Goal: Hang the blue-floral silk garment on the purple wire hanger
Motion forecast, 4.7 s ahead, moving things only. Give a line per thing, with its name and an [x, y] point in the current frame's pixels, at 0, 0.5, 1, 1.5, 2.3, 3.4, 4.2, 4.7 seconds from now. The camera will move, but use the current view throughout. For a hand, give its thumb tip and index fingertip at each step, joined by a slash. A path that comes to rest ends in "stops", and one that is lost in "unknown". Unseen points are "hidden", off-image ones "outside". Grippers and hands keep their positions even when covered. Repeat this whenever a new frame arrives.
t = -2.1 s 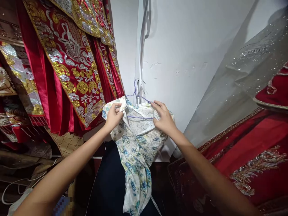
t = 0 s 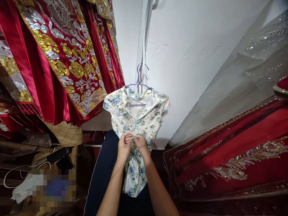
blue-floral white silk garment: [136, 132] [135, 135] [139, 132] [138, 130] [136, 128] [146, 131] [143, 146] [137, 141]
left hand: [133, 141]/[131, 135] [132, 141]/[132, 136] [140, 142]/[141, 140] [136, 141]/[137, 139] [137, 142]/[139, 143] [125, 116]/[128, 121] [139, 129]/[130, 133] [114, 118]/[110, 120]
right hand: [133, 134]/[134, 140] [139, 130]/[139, 135] [143, 138]/[143, 145] [138, 141]/[138, 143] [145, 96]/[144, 101] [141, 133]/[139, 140] [149, 118]/[147, 118] [156, 110]/[153, 111]

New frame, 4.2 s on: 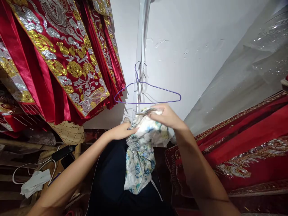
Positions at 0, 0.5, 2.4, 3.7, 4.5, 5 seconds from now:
blue-floral white silk garment: [143, 144] [138, 139] [142, 127] [136, 134] stops
purple wire hanger: [143, 91] [143, 91] [143, 91] [153, 86] [143, 88] [143, 88]
left hand: [139, 127]/[130, 131] [115, 116]/[110, 119] [114, 92]/[114, 93] [116, 86]/[125, 91] [131, 131]/[128, 126] [127, 138]/[114, 131]
right hand: [148, 116]/[147, 116] [156, 108]/[153, 109] unknown

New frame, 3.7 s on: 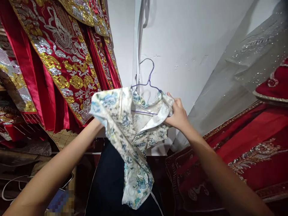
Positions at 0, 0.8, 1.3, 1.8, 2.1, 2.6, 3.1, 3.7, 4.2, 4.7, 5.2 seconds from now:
blue-floral white silk garment: [133, 141] [133, 139] [132, 139] [133, 136] [138, 140] [133, 137] [142, 145] [139, 160] [136, 150] [138, 150] [140, 145]
purple wire hanger: [147, 96] [137, 98] [137, 98] [137, 98] [137, 98] [137, 98] [137, 98] [137, 98] [137, 98] [137, 98] [143, 97]
left hand: [114, 96]/[122, 99] [128, 138]/[125, 133] [125, 145]/[111, 139] [138, 148]/[140, 150] [138, 139]/[139, 138] [109, 94]/[111, 96] [129, 134]/[126, 136] [140, 131]/[143, 132] [122, 133]/[113, 136] [117, 111]/[117, 112] [115, 104]/[120, 101]
right hand: [161, 114]/[167, 93] [139, 135]/[140, 143] [136, 143]/[138, 152] [143, 114]/[142, 117] [141, 104]/[139, 109] [138, 119]/[138, 124] [145, 138]/[143, 143] unknown

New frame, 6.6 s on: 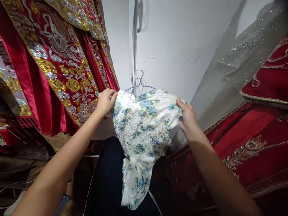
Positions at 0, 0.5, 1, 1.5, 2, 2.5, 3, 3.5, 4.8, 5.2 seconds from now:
blue-floral white silk garment: [142, 139] [124, 166] [128, 149] [134, 143] [137, 147] [131, 146] [133, 147] [133, 147] [134, 146] [132, 139]
purple wire hanger: [141, 91] [123, 121] [117, 107] [132, 95] [136, 104] [127, 102] stops
left hand: [117, 95]/[118, 96] [130, 115]/[129, 120] [120, 92]/[119, 90] [130, 82]/[128, 87] [118, 104]/[124, 97] [121, 103]/[117, 98] [126, 115]/[126, 112] [125, 134]/[125, 131] [135, 140]/[134, 142] [134, 142]/[132, 146]
right hand: [177, 99]/[176, 102] [142, 178]/[135, 149] [141, 103]/[137, 99] [153, 90]/[156, 93] [164, 104]/[162, 98] [135, 112]/[129, 105] [130, 135]/[130, 129] [131, 130]/[132, 133] unknown

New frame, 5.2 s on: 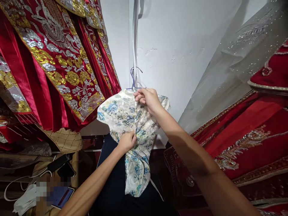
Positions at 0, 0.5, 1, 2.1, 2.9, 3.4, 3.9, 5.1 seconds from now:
blue-floral white silk garment: [135, 133] [137, 138] [137, 133] [137, 146] [137, 142] [143, 135] [139, 136] [130, 138]
purple wire hanger: [134, 90] [134, 90] [134, 90] [134, 90] [140, 97] [135, 91] [131, 91] [147, 96]
left hand: [136, 136]/[134, 140] [134, 96]/[134, 99] [105, 112]/[105, 117] [120, 134]/[113, 138] [114, 100]/[119, 95] [110, 95]/[109, 99] [106, 98]/[107, 100] unknown
right hand: [138, 93]/[135, 96] [136, 102]/[134, 107] [136, 129]/[134, 134] [148, 108]/[144, 102] [158, 116]/[156, 102] unknown

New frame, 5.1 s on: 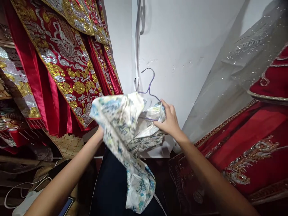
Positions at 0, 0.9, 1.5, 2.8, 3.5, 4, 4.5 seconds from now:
blue-floral white silk garment: [132, 144] [137, 140] [137, 140] [137, 135] [136, 140] [144, 150] [143, 160]
purple wire hanger: [148, 103] [143, 104] stops
right hand: [155, 121]/[161, 100] [138, 143]/[137, 152] [138, 150]/[143, 161] [152, 100]/[149, 106] [141, 130]/[140, 136] [149, 139]/[152, 148] unknown

